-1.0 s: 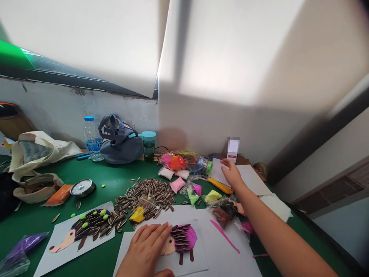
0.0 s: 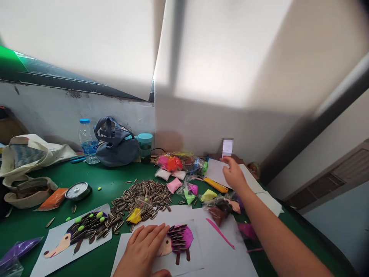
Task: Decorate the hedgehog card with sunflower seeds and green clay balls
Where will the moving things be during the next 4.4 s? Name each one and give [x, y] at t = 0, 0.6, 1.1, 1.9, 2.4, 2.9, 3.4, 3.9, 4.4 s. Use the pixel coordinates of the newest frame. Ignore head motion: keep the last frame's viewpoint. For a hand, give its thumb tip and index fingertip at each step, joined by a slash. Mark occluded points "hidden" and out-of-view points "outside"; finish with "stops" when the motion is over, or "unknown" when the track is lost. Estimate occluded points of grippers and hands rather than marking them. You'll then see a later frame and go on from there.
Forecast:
right hand: [226, 169]/[222, 159] [227, 153]/[233, 142] [228, 153]/[232, 141] [224, 174]/[225, 161] [229, 160]/[234, 150] [231, 160]/[237, 149] [214, 186]/[211, 170] [206, 215]/[195, 205] [203, 217]/[195, 217]

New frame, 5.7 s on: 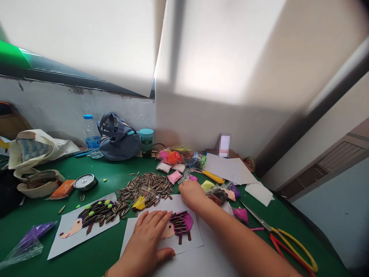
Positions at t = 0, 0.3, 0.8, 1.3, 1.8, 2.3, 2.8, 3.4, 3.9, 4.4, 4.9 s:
striped sunflower seed: hidden [185, 193] [178, 232] [191, 222] [188, 217] [185, 218] [184, 217] hidden hidden hidden hidden
striped sunflower seed: hidden hidden hidden [185, 196] [185, 196] [185, 196] [185, 196] [188, 199] [190, 201] [192, 210] [194, 208]
left hand: [170, 252]/[173, 214] [169, 243]/[172, 213] [173, 240]/[177, 229] [169, 253]/[175, 215] [166, 242]/[174, 213] stops
right hand: [184, 192]/[182, 191] [187, 192]/[185, 191] [185, 232]/[178, 233] [196, 222]/[192, 223] [193, 217]/[189, 218] [189, 217]/[186, 218] [187, 217]/[185, 219] [186, 195]/[187, 196] [195, 202]/[189, 201] [198, 211]/[194, 212] [199, 210]/[196, 210]

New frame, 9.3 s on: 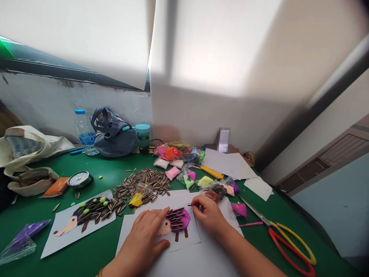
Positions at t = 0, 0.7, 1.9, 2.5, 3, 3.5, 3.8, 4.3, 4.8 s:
striped sunflower seed: [190, 205] [191, 204] [195, 211] [194, 210] hidden hidden hidden hidden hidden
right hand: [195, 207]/[192, 207] [196, 206]/[193, 207] [200, 204]/[196, 206] [199, 210]/[194, 212] [200, 207]/[197, 209] [201, 200]/[198, 202] [202, 197]/[196, 195] [226, 154]/[223, 154] [223, 153]/[221, 152]

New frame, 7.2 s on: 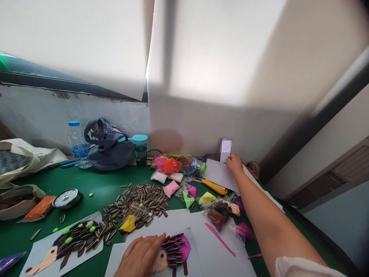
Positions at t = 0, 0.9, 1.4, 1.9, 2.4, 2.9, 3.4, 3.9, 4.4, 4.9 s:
right hand: [229, 159]/[226, 158] [223, 154]/[220, 154] [214, 162]/[211, 163] [199, 242]/[187, 236] [197, 243]/[187, 239] [198, 247]/[190, 246] [199, 248]/[192, 249] [198, 247]/[191, 246] [198, 246]/[190, 245] [197, 243]/[188, 240]

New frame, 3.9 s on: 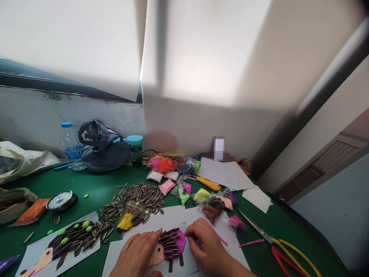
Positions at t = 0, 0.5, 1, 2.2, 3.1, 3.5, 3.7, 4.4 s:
striped sunflower seed: [187, 235] [187, 235] [187, 235] [185, 242] [181, 241] [180, 240] [180, 239] hidden
left hand: [147, 268]/[162, 231] [146, 268]/[161, 232] [148, 267]/[162, 232] [151, 260]/[161, 228] [151, 267]/[165, 233] stops
right hand: [193, 239]/[186, 239] [193, 239]/[185, 239] [192, 236]/[183, 234] [193, 240]/[190, 244] [187, 240]/[184, 244] [184, 239]/[182, 242] [183, 240]/[182, 243] [189, 229]/[186, 231]

